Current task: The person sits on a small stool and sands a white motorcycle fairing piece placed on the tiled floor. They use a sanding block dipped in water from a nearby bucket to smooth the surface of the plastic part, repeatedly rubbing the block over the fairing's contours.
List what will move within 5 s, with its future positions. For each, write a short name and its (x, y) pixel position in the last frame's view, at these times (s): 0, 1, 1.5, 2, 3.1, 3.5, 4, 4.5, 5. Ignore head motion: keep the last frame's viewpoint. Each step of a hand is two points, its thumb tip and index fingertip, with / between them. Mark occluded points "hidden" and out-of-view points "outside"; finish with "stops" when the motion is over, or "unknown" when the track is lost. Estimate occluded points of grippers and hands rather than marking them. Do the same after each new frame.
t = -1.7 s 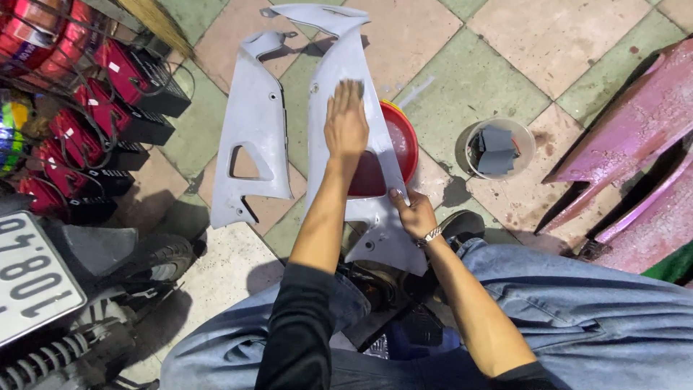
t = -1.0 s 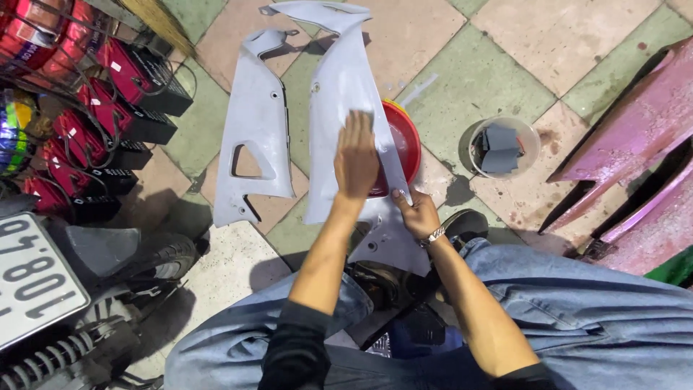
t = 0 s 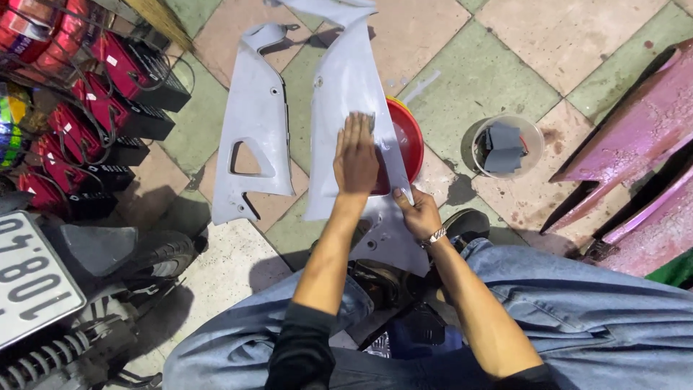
white motorcycle fairing panel: (352, 117) (349, 114) (348, 125) (352, 134) (353, 132) (348, 127) (344, 124) (346, 127) (341, 133)
small grey sandpaper piece: (363, 120) (370, 114) (365, 123) hidden (390, 155) (384, 147) (370, 122) (375, 121) (368, 173)
left hand: (370, 134)/(364, 115) (379, 127)/(374, 107) (372, 137)/(370, 120) (381, 169)/(383, 174) (417, 185)/(401, 157) (418, 177)/(396, 146) (414, 153)/(385, 124) (417, 150)/(389, 121) (337, 198)/(286, 199)
right hand: (393, 192)/(395, 207) (396, 194)/(398, 203) (400, 190)/(408, 199) (401, 198)/(406, 207) (395, 205)/(393, 208) (396, 204)/(395, 202) (394, 202)/(395, 203) (395, 203)/(395, 207) (357, 222)/(361, 234)

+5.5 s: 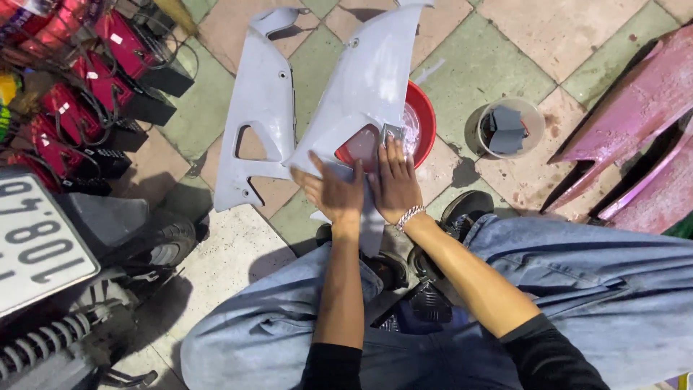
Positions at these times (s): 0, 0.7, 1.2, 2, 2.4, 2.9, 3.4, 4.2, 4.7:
white motorcycle fairing panel: (364, 102) (350, 99) (351, 99) (348, 98) (347, 96) (344, 100) (344, 103) (343, 100) (354, 99)
small grey sandpaper piece: (393, 135) (384, 128) (384, 124) (388, 84) (387, 78) (385, 91) (384, 109) (383, 92) (376, 129)
left hand: (359, 162)/(313, 152) (382, 179)/(370, 162) (384, 177)/(372, 161) (394, 180)/(368, 159) (392, 179)/(369, 162) (385, 179)/(368, 163) (383, 175)/(366, 166) (385, 183)/(367, 162) (373, 181)/(356, 142)
right hand: (370, 175)/(379, 145) (360, 170)/(373, 132) (362, 164)/(370, 130) (360, 127)/(377, 93) (360, 121)/(378, 90) (362, 135)/(374, 103) (359, 145)/(374, 116) (363, 130)/(375, 104) (358, 169)/(366, 138)

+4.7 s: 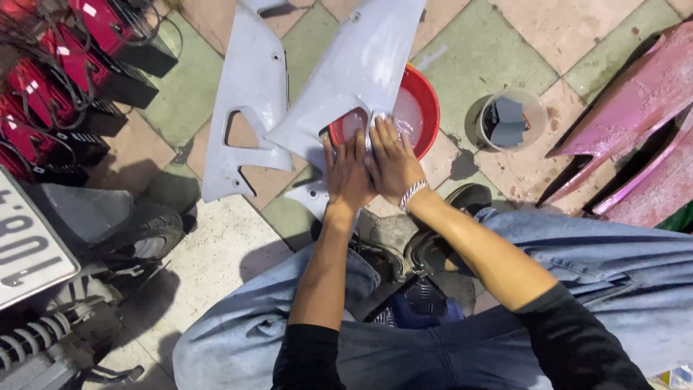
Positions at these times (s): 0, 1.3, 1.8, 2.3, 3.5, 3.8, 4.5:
small grey sandpaper piece: (380, 118) (383, 109) (391, 69) (384, 97) (385, 116) (405, 121) (394, 85)
right hand: (360, 160)/(369, 127) (360, 133)/(372, 104) (359, 96)/(381, 67) (357, 132)/(373, 98) (379, 151)/(375, 124) (410, 131)/(407, 126) (393, 94)/(393, 79)

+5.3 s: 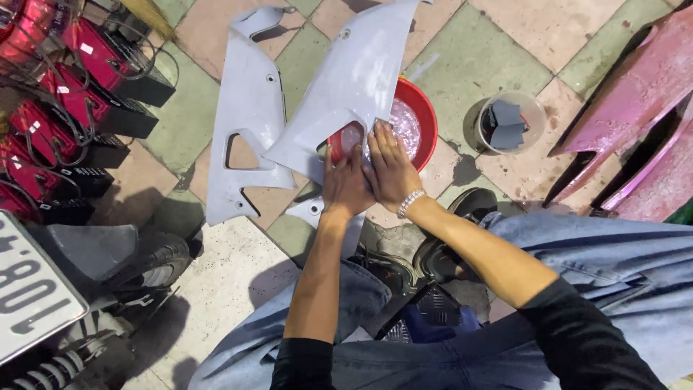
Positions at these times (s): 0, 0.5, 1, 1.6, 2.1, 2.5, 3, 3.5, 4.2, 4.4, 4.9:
white motorcycle fairing panel: (349, 95) (349, 96) (349, 97) (347, 101) (350, 97) (349, 100) (352, 115) (343, 110) stops
small grey sandpaper piece: (382, 126) (380, 129) (380, 127) (387, 94) (388, 99) (387, 102) (388, 111) (371, 125) (389, 132) (387, 108) (391, 101)
left hand: (378, 186)/(359, 146) (380, 186)/(360, 147) (380, 189)/(361, 149) (386, 186)/(360, 146) (386, 186)/(362, 146) (389, 191)/(362, 148) (375, 155)/(369, 154) (369, 147)/(362, 145) stops
right hand: (361, 164)/(366, 130) (361, 164)/(367, 134) (362, 159)/(369, 128) (365, 130)/(380, 101) (362, 135)/(381, 108) (363, 132)/(378, 107) (378, 126)/(406, 95) (358, 140)/(374, 117) (372, 132)/(380, 129) (373, 110)/(379, 117) (375, 105)/(380, 115)

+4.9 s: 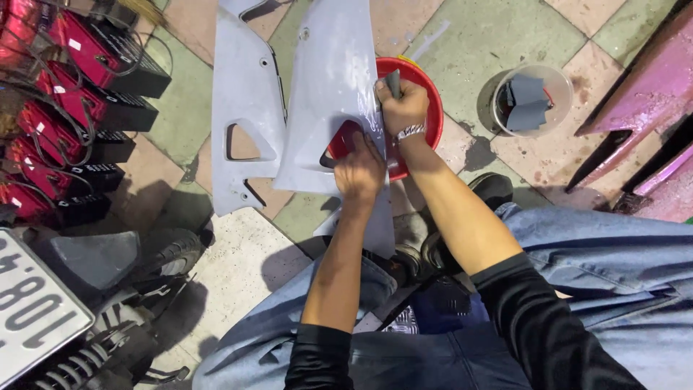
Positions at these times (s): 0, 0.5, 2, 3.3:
small grey sandpaper piece: (392, 83) (392, 84) (397, 99) (396, 103)
right hand: (374, 89)/(380, 99) (377, 86)/(387, 98) (380, 97)/(399, 115) (379, 98)/(397, 114)

